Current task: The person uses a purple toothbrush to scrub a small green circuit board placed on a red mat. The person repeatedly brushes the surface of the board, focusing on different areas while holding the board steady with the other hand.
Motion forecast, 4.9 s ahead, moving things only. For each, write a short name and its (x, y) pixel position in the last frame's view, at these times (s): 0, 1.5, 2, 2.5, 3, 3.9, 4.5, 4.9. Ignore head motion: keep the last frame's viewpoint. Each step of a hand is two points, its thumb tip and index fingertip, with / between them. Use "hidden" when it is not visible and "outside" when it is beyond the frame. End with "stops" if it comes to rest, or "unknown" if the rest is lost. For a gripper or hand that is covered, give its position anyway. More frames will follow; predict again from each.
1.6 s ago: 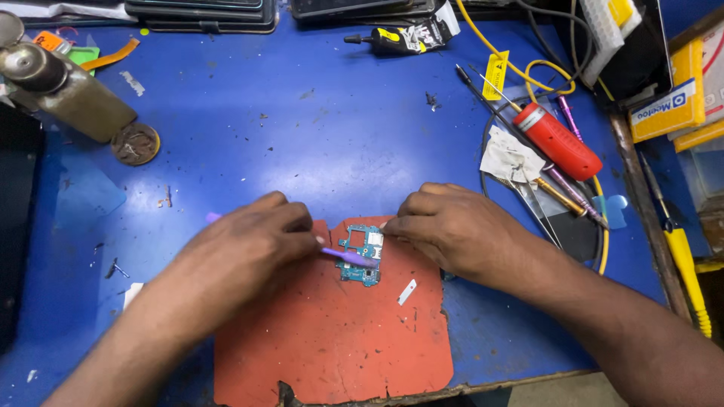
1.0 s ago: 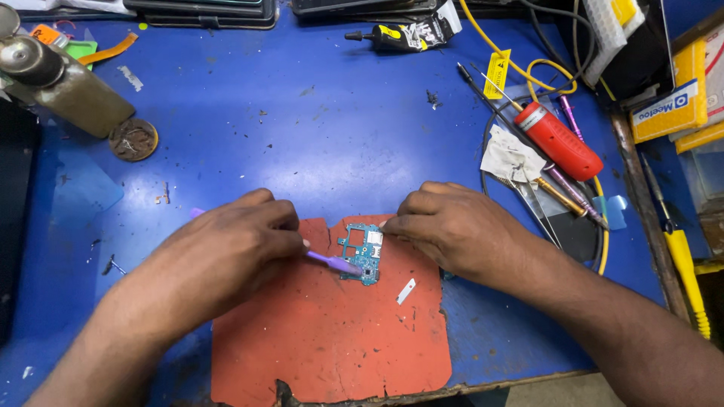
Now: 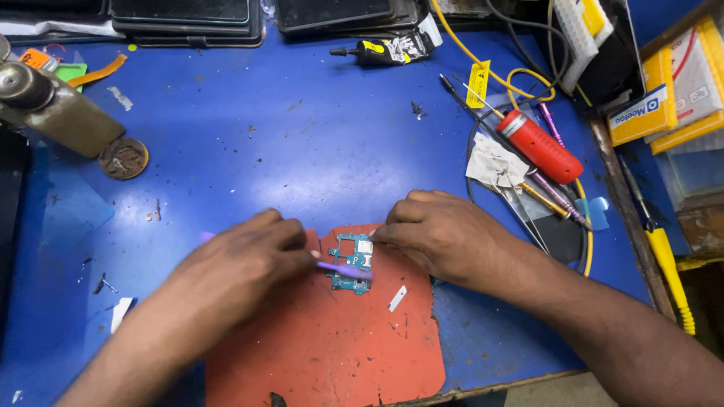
purple toothbrush: (331, 267) (322, 278) (333, 271) (336, 272) (335, 273) (338, 290) (324, 227) (329, 269)
left hand: (277, 277)/(316, 263) (277, 283)/(302, 274) (285, 280)/(320, 266) (287, 281)/(326, 262) (293, 281)/(322, 266) (286, 293)/(317, 283) (303, 245)/(322, 229) (347, 278)/(351, 276)
right hand: (390, 253)/(376, 238) (389, 252)/(374, 239) (390, 253)/(376, 238) (391, 252)/(375, 237) (393, 254)/(375, 239) (392, 252)/(374, 237) (386, 239)/(374, 221) (368, 301)/(356, 273)

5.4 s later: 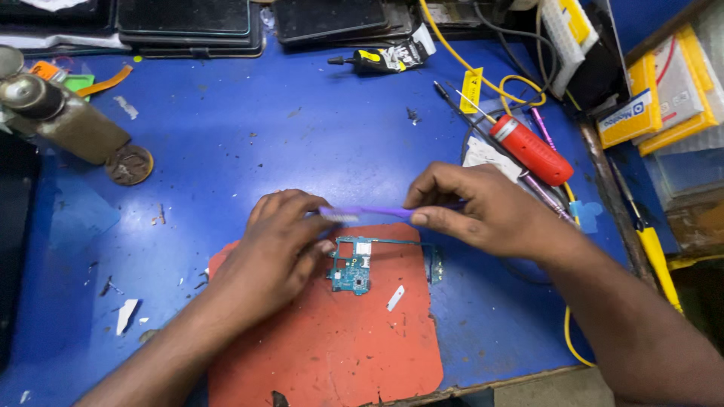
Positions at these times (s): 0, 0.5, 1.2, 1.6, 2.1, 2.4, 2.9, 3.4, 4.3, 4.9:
purple toothbrush: (396, 213) (404, 261) (403, 263) (386, 274) (401, 275) (397, 276) (393, 249) (403, 258) (391, 268) (380, 271)
left hand: (325, 249)/(337, 220) (327, 260)/(328, 248) (297, 260)/(325, 255) (304, 261)/(326, 254) (306, 262)/(326, 255) (331, 268)/(327, 254) (317, 267)/(331, 257) (333, 268)/(332, 257) (337, 268)/(328, 245) (337, 268)/(337, 244)
right hand: (420, 219)/(416, 205) (443, 261)/(431, 249) (429, 272)/(420, 265) (423, 280)/(404, 270) (429, 282)/(415, 274) (435, 278)/(421, 266) (421, 256)/(411, 242) (435, 261)/(422, 251) (436, 267)/(427, 256) (418, 275)/(411, 266)

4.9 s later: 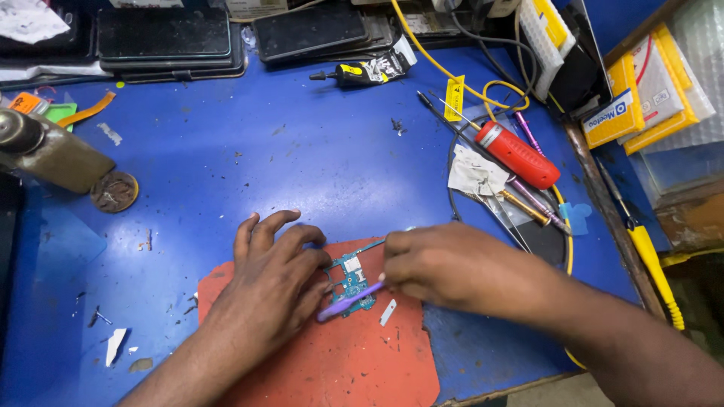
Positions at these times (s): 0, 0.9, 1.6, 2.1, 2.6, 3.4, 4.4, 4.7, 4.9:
purple toothbrush: (369, 291) (379, 280) (359, 294) (378, 282) (376, 298) (395, 291) (390, 292) (395, 286) (390, 295)
small green circuit board: (352, 284) (346, 299) (345, 298) (348, 295) (347, 294) (348, 300) stops
left hand: (326, 289)/(325, 264) (327, 292)/(335, 271) (325, 291)/(333, 270) (327, 290)/(334, 267) (324, 289)/(326, 269) (323, 295)/(323, 272) (321, 305)/(316, 276) (320, 303)/(325, 272) (321, 305)/(325, 274)
right hand: (407, 293)/(400, 283) (408, 270)/(391, 265) (394, 282)/(380, 272) (403, 278)/(393, 270) (417, 298)/(400, 289) (430, 292)/(418, 282) (426, 292)/(405, 281) (421, 288)/(410, 280) (423, 295)/(407, 287)

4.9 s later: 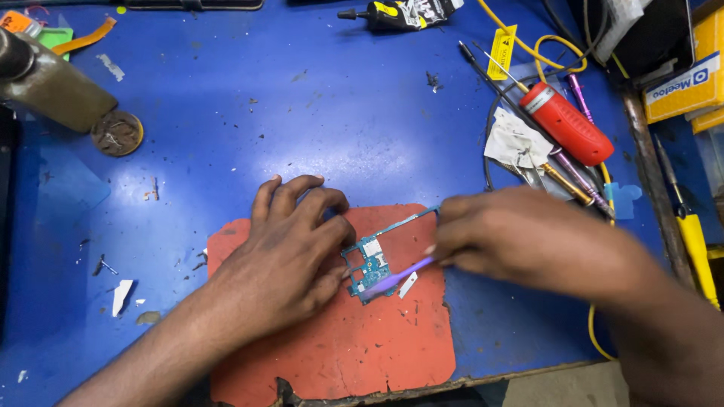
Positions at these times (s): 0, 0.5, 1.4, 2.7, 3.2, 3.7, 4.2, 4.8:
purple toothbrush: (414, 268) (403, 268) (416, 252) (414, 260) (405, 267) (400, 261) (420, 249) (414, 261)
right hand: (450, 271)/(432, 261) (442, 269)/(414, 254) (451, 259)/(432, 244) (453, 264)/(434, 252) (446, 269)/(418, 254) (435, 266)/(411, 250) (446, 262)/(427, 245) (447, 266)/(426, 255)

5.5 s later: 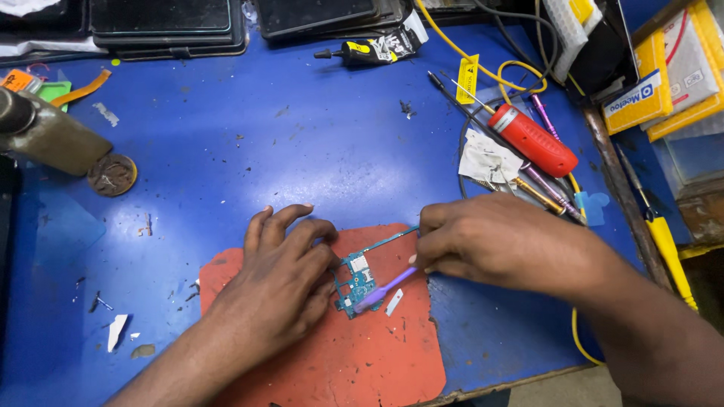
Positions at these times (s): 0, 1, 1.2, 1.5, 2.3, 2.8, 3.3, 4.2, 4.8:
purple toothbrush: (399, 278) (402, 269) (376, 290) (379, 292) (396, 276) (382, 288) (386, 282) (399, 277) (397, 275)

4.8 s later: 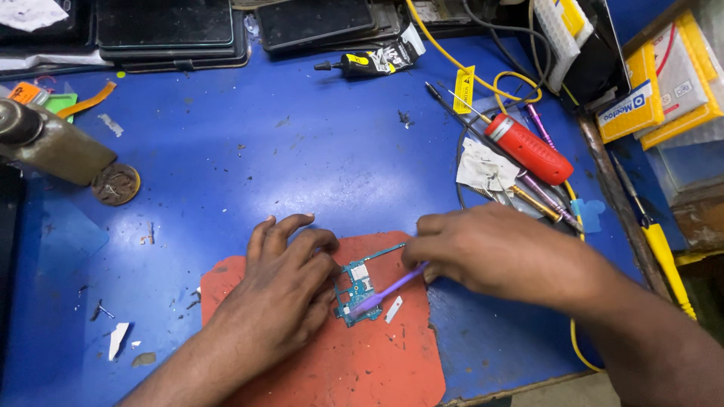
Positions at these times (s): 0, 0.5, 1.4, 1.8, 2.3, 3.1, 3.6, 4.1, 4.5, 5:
purple toothbrush: (398, 283) (401, 282) (403, 280) (396, 285) (383, 301) (392, 295) (390, 296) (381, 297) (378, 301) (400, 283)
right hand: (431, 280)/(412, 266) (440, 281)/(422, 272) (429, 283)/(413, 274) (432, 286)/(406, 280) (431, 305)/(414, 292) (429, 295)/(410, 285) (430, 297)/(405, 286) (427, 299)/(408, 287) (427, 298)/(422, 288) (431, 287)/(416, 277)

